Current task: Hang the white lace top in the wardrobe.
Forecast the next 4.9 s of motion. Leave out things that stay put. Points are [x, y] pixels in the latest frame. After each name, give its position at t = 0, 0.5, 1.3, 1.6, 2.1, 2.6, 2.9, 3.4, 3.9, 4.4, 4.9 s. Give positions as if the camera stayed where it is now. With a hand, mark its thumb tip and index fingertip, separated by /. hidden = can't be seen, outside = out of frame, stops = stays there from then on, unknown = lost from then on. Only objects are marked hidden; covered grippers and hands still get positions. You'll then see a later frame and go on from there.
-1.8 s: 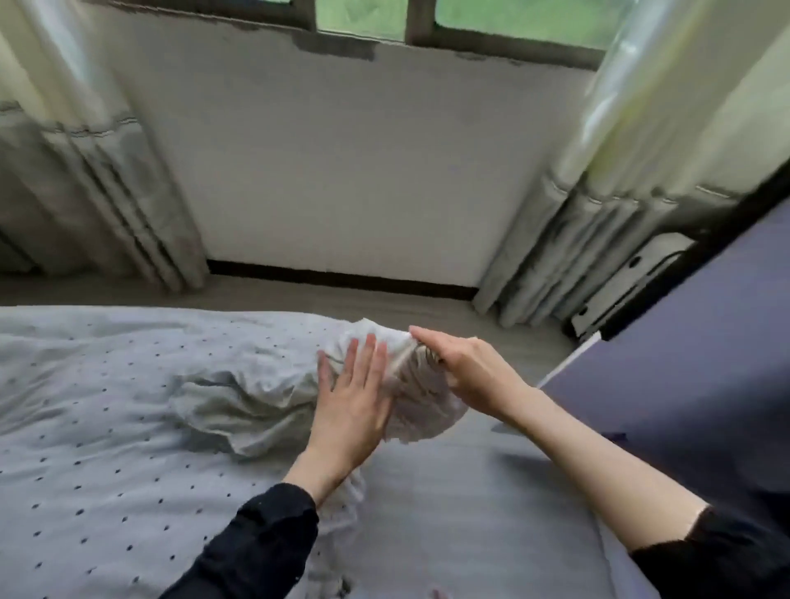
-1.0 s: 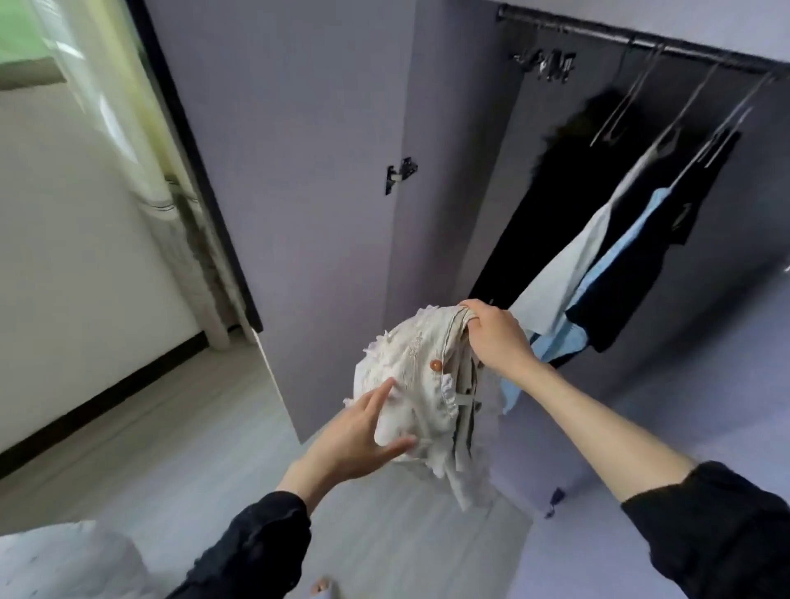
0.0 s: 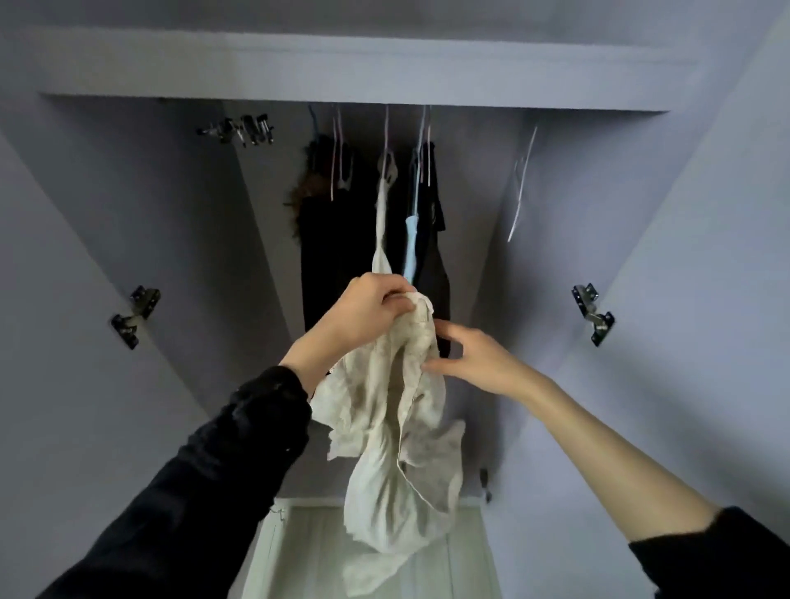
white lace top: [393, 426] [444, 410] [479, 420] [447, 423] [451, 396] [448, 376] [428, 339] [431, 330] [426, 371] [366, 425] [328, 425]
white wire hanger: [521, 185] [521, 185] [521, 185] [521, 185] [521, 185] [521, 185] [521, 185] [515, 186] [522, 282] [519, 362] [487, 369]
left hand: [408, 301]/[419, 308] [406, 352]/[393, 343] [462, 340]/[447, 342] [467, 318]/[463, 313] [414, 313]/[376, 319] [411, 259]/[411, 262] [424, 235]/[432, 234] [404, 234]/[415, 237] [401, 260]/[408, 266] [346, 271]/[348, 273] [321, 267]/[324, 269]
right hand: [418, 362]/[415, 325] [464, 308]/[461, 311] [520, 324]/[518, 264] [470, 359]/[488, 353] [502, 247]/[504, 256] [509, 243]/[495, 243] [533, 205]/[542, 206] [509, 190]/[511, 187] [506, 298]/[512, 317] [560, 300]/[530, 348] [521, 285]/[491, 352]

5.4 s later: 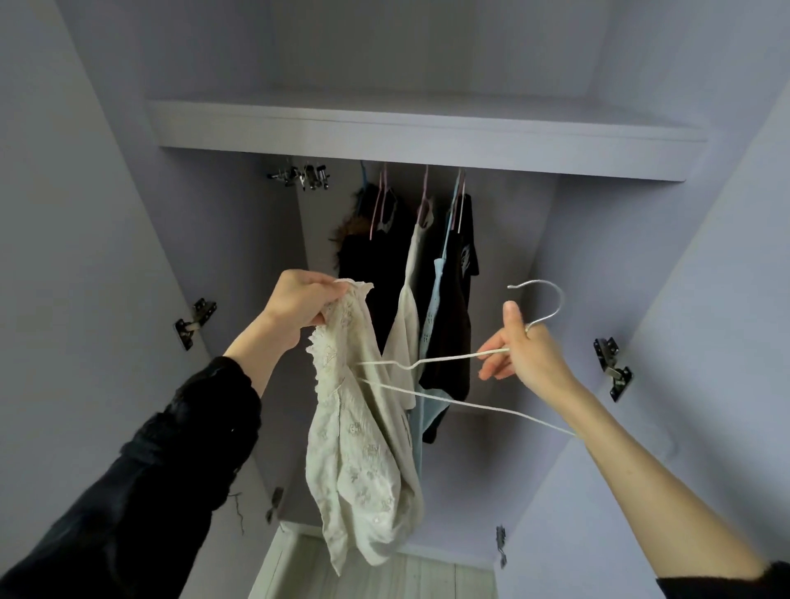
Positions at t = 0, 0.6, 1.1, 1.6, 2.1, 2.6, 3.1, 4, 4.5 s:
white lace top: [360, 432] [359, 456] [364, 427] [384, 408] [392, 408] [377, 431] [376, 447] [394, 408] [396, 414]
white wire hanger: [481, 374] [456, 386] [455, 372] [455, 366] [466, 353] [466, 364] [457, 367] [469, 356] [458, 346]
left hand: [346, 285]/[350, 288] [410, 322]/[415, 328] [389, 332]/[368, 297] [412, 308]/[428, 306] [392, 315]/[422, 307] [395, 326]/[418, 340] [413, 351]/[412, 351] [396, 295]/[418, 294] [410, 320]/[418, 320]
right hand: [505, 303]/[475, 357] [489, 316]/[448, 363] [504, 311]/[452, 342] [480, 302]/[439, 339] [503, 291]/[458, 333] [488, 286]/[458, 335] [469, 286]/[450, 341] [501, 285]/[475, 336] [453, 289]/[428, 313]

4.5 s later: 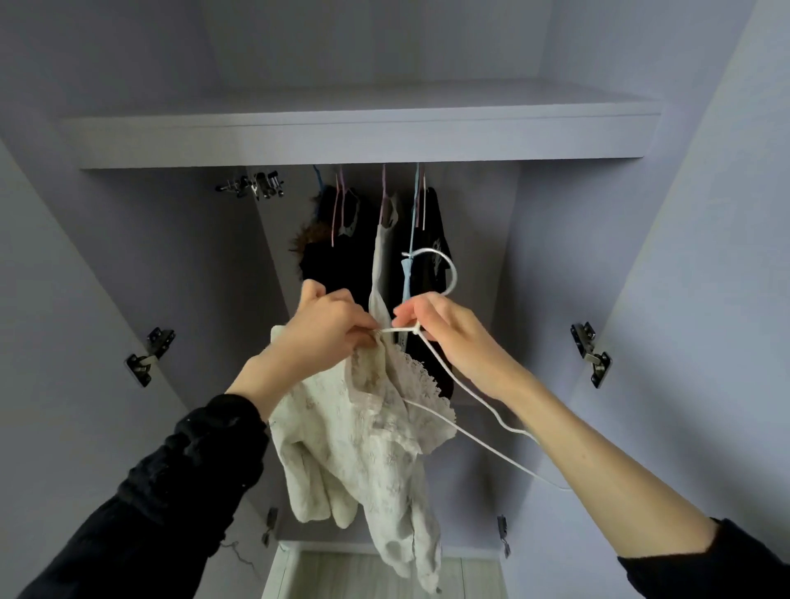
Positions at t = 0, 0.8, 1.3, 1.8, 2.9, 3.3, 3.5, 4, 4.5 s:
white lace top: [367, 438] [338, 443] [368, 451] [391, 420] [391, 447] [366, 453] [361, 444] [395, 439] [435, 432]
white wire hanger: [420, 364] [384, 361] [377, 354] [353, 332] [368, 327] [391, 314] [392, 305] [397, 317] [450, 297]
left hand: [376, 332]/[384, 331] [330, 328]/[341, 330] [327, 324]/[334, 329] [295, 311]/[303, 323] [307, 345]/[313, 359] [320, 309]/[329, 333] [329, 301]/[338, 322] [285, 306]/[292, 322] [293, 358]/[289, 335]
right hand: [412, 299]/[390, 325] [378, 339]/[374, 352] [425, 348]/[421, 350] [507, 325]/[501, 290] [470, 336]/[478, 337] [433, 351]/[430, 314] [394, 307]/[391, 305] [393, 298]/[406, 326] [438, 271]/[442, 301]

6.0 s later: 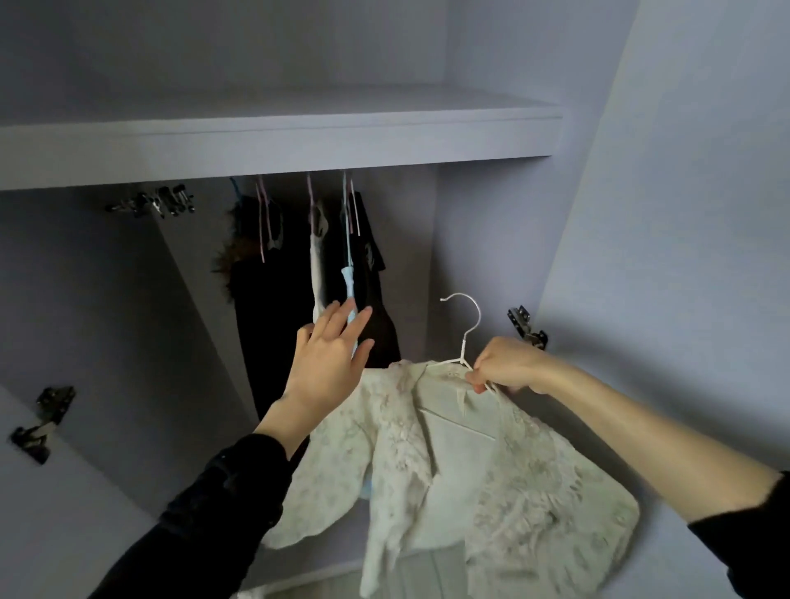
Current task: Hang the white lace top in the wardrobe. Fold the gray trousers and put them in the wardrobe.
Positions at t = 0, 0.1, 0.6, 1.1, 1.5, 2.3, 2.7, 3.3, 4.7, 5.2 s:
white lace top: [451, 475] [478, 477] [479, 403] [422, 332] [414, 313] [403, 317] [401, 322] [392, 339] hidden hidden
white wire hanger: [459, 373] [463, 375] [448, 282] [404, 227] [388, 208] [378, 200] [379, 202] [362, 213] hidden hidden
left hand: [368, 336]/[366, 302] [364, 324]/[364, 287] [349, 228]/[349, 179] [322, 209]/[347, 162] [312, 211]/[346, 161] [307, 211]/[346, 161] [311, 211]/[346, 161] [318, 219]/[344, 163] unknown
right hand: [471, 380]/[480, 393] [476, 385]/[483, 393] [450, 289]/[452, 296] [405, 223]/[395, 226] [390, 205]/[381, 207] [374, 201]/[370, 205] [373, 228]/[369, 206] [356, 250]/[363, 235] unknown

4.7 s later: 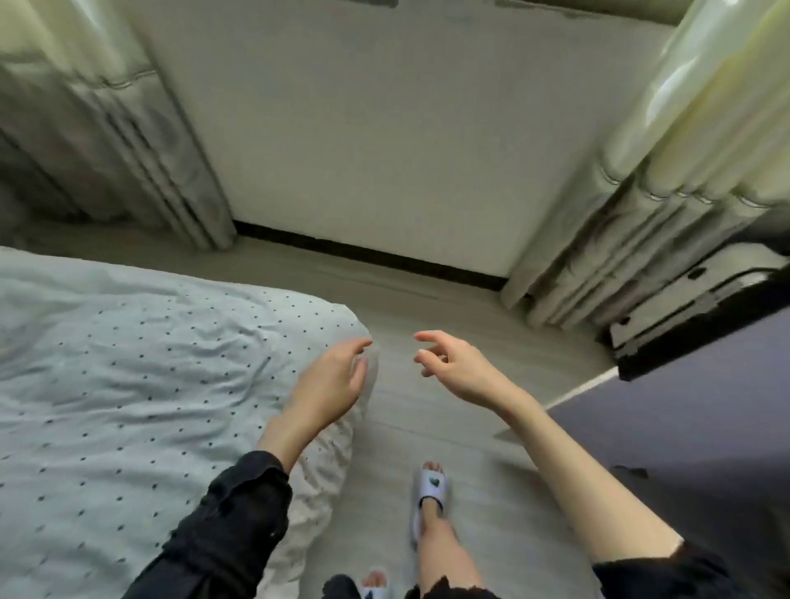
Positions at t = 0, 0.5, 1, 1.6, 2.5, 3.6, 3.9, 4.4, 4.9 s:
left hand: [362, 358]/[369, 338] [282, 154]/[280, 145] [87, 96]/[78, 97] outside outside outside outside outside outside
right hand: [414, 351]/[410, 336] [310, 137]/[301, 142] [105, 58]/[94, 68] outside outside outside outside outside outside

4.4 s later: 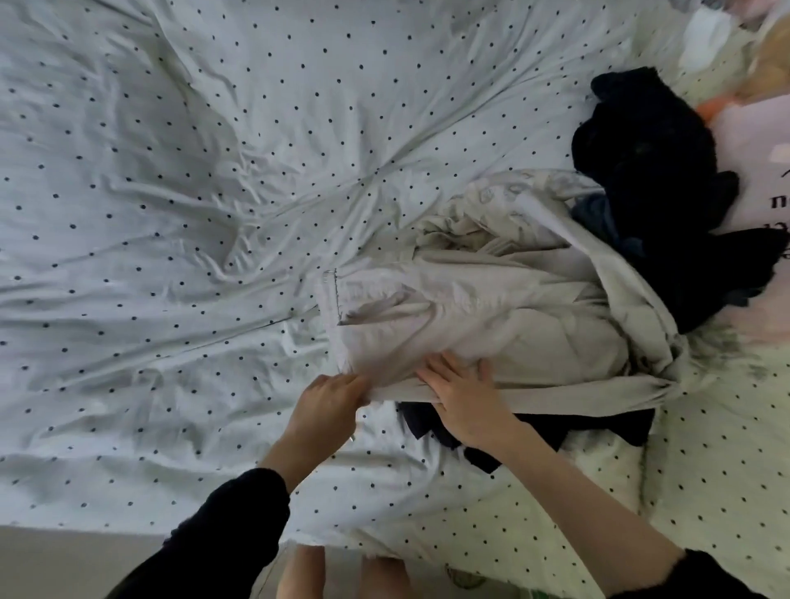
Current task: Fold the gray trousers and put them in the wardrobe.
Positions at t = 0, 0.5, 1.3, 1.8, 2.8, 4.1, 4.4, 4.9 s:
light gray drawstring trousers: [494, 333] [472, 358] [505, 360] [516, 369] outside hidden hidden outside
left hand: [350, 411]/[354, 408] [319, 430]/[333, 413] [346, 403]/[350, 411] [363, 423]/[337, 337] outside unknown
right hand: [430, 393]/[415, 361] [368, 325]/[375, 267] [357, 452]/[369, 387] [388, 386]/[386, 388] unknown

